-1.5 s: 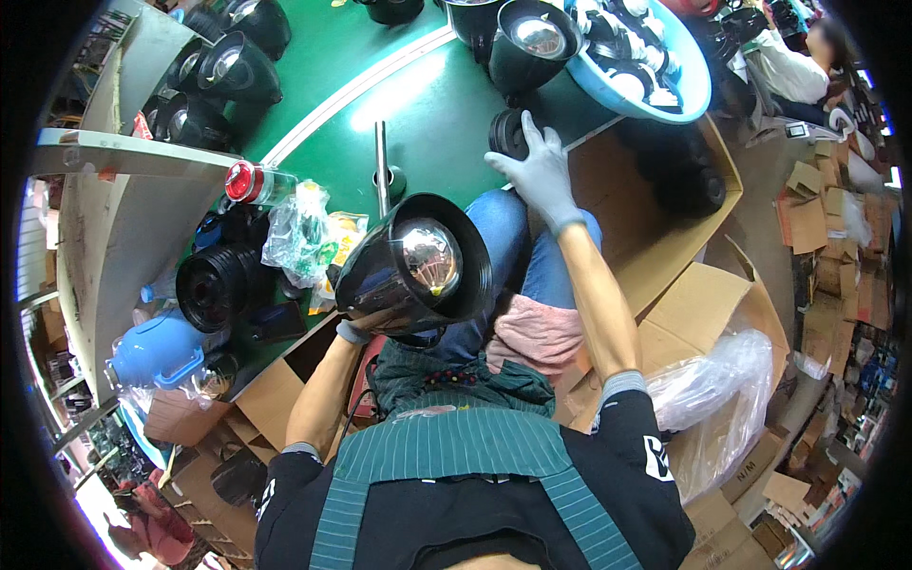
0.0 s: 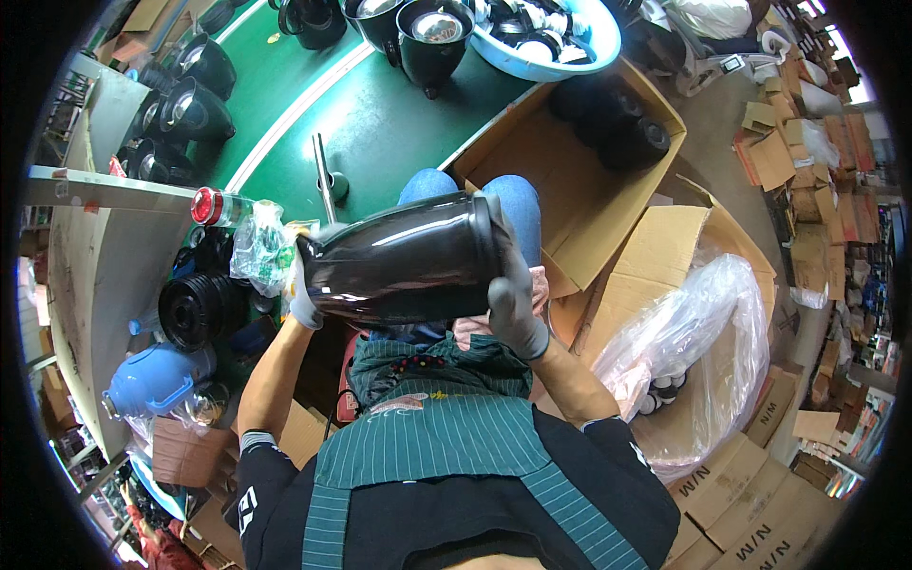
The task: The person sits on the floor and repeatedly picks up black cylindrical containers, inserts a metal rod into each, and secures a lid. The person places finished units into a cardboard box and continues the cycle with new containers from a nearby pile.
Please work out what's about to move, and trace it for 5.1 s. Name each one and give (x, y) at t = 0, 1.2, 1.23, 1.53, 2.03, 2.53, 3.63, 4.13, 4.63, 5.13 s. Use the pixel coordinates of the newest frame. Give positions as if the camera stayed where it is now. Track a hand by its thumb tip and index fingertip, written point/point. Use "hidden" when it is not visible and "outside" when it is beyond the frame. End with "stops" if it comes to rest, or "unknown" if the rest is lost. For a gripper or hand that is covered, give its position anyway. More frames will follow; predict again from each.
black flask body: (399, 262) (395, 268) (396, 267) (379, 264) (461, 250) (447, 316) (443, 359) stops
black round lid: (489, 254) (452, 255) (462, 256) (439, 266) (521, 201) (452, 262) (448, 327) stops
metal T-handle socket wrench: (326, 181) (326, 181) (326, 181) (326, 181) (326, 181) (320, 173) (439, 285) (442, 294) (434, 289) (470, 294)
left hand: (305, 249)/(347, 239) (323, 264)/(331, 238) (327, 265)/(324, 232) (292, 255)/(321, 238) (413, 301)/(404, 258) (335, 188)/(315, 170) (451, 317)/(429, 245) (400, 229)/(431, 230) (395, 215)/(430, 231) (515, 229)/(506, 247)
right hand: (489, 286)/(474, 199) (460, 272)/(449, 199) (466, 248)/(448, 198) (449, 341)/(451, 209) (554, 222)/(511, 200) (471, 289)/(467, 212) (444, 214)/(415, 214) (535, 247)/(503, 290) (518, 261)/(501, 300) (459, 406)/(475, 391)

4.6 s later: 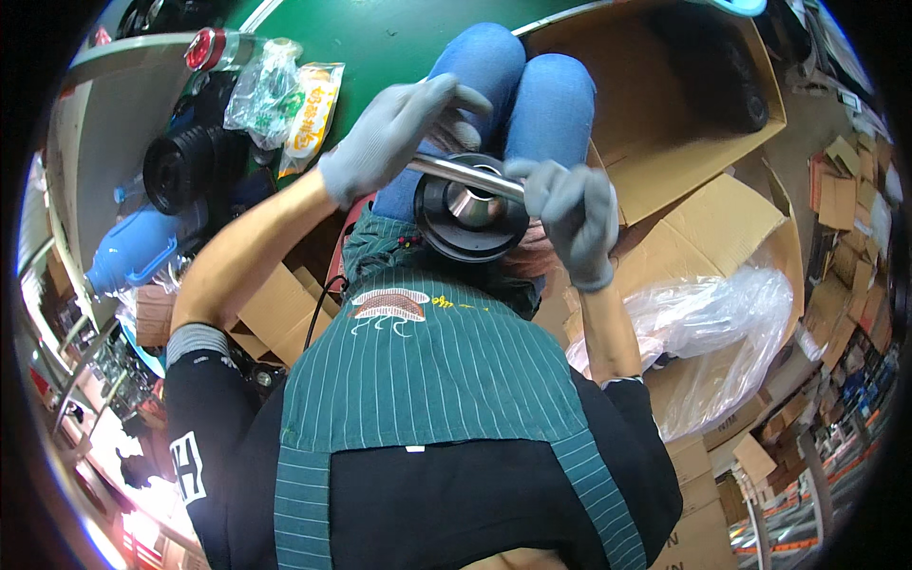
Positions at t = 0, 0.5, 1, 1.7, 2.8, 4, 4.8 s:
black flask body: (467, 256) (467, 256) (467, 256) (467, 256) (510, 188) outside hidden
black round lid: (470, 222) (470, 222) hidden hidden (557, 207) hidden hidden
metal T-handle socket wrench: (470, 181) (507, 192) (521, 166) (502, 185) (346, 49) (363, 33) (363, 33)
left hand: (443, 74)/(483, 106) (595, 141)/(572, 154) (638, 155)/(648, 149) (492, 205)/(454, 193) (339, 97)/(321, 60) unknown
right hand: (591, 186)/(552, 224) (460, 332)/(484, 321) (400, 262)/(364, 221) (588, 55)/(493, 22) (490, 278)/(582, 223) (655, 205)/(643, 185) (678, 18)/(694, 12)

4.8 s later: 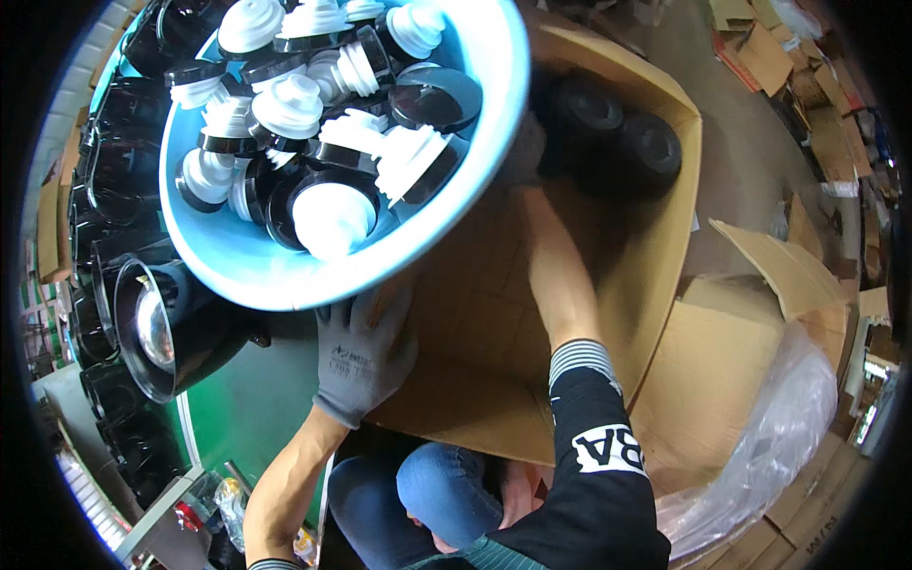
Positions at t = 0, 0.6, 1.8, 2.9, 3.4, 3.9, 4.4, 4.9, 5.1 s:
stack of black lids: (516, 153) (515, 148) hidden hidden (532, 218) (507, 426) (199, 415) (179, 411) (185, 418)
black round lid: hidden hidden hidden hidden hidden (501, 441) (169, 429) (154, 434) (156, 436)
left hand: (405, 341)/(406, 293) (398, 336)/(401, 296) (402, 356)/(406, 312) (405, 357)/(409, 309) (422, 351)/(413, 291) (486, 514)/(412, 412) (175, 445)/(143, 417) (179, 396)/(157, 370) (124, 380)/(112, 362)
right hand: (500, 120)/(508, 93) (530, 159)/(542, 154) (524, 133)/(518, 131) (540, 158)/(531, 149) (558, 229)/(550, 216) (563, 364)/(514, 330) (245, 321)/(237, 335) (251, 380)/(247, 359) (245, 478)/(219, 436)

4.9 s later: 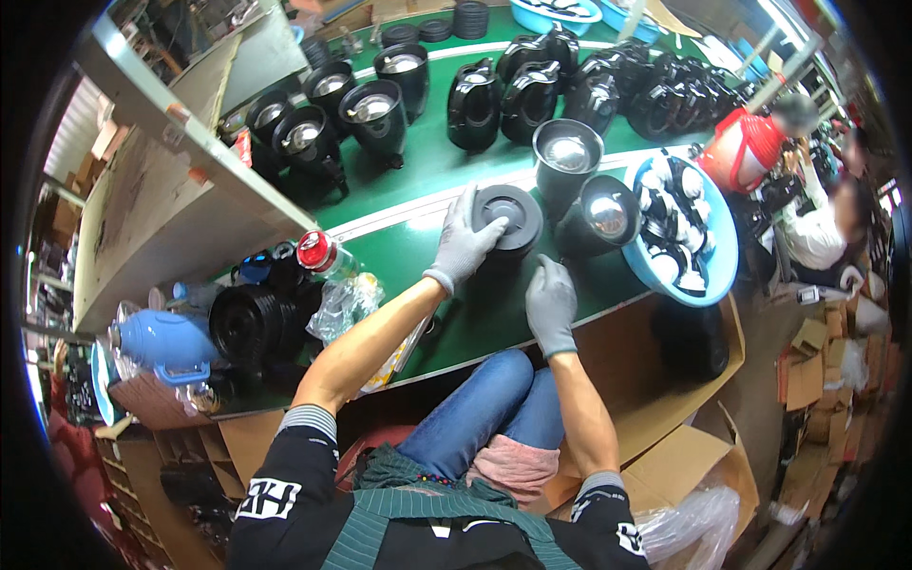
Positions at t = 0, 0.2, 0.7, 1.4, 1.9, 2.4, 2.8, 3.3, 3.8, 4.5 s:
black flask body: (403, 78) (403, 78) (414, 80) (391, 370) (423, 404) (384, 369) (386, 365) (421, 448) (460, 478) (426, 492)
black round lid: (506, 217) (505, 219) (505, 219) (505, 219) (505, 219) (505, 219) (491, 261) (487, 468) (543, 519) (524, 478)
left hand: (504, 222)/(469, 185) (470, 159)/(446, 132) (406, 65)/(410, 65) (362, 363)/(375, 359) (382, 399)/(371, 346) (365, 375)/(370, 348) (370, 375)/(380, 352) (404, 418)/(417, 394) (383, 383)/(399, 370) (391, 426)/(396, 399)
right hand: (540, 269)/(540, 259) (526, 303)/(554, 273) (520, 389)/(545, 364) (429, 397)/(422, 358) (463, 457)/(494, 441) (471, 277)/(511, 214) (461, 314)/(501, 232) (459, 526)/(483, 454) (502, 551)/(568, 496) (540, 472)/(540, 415)

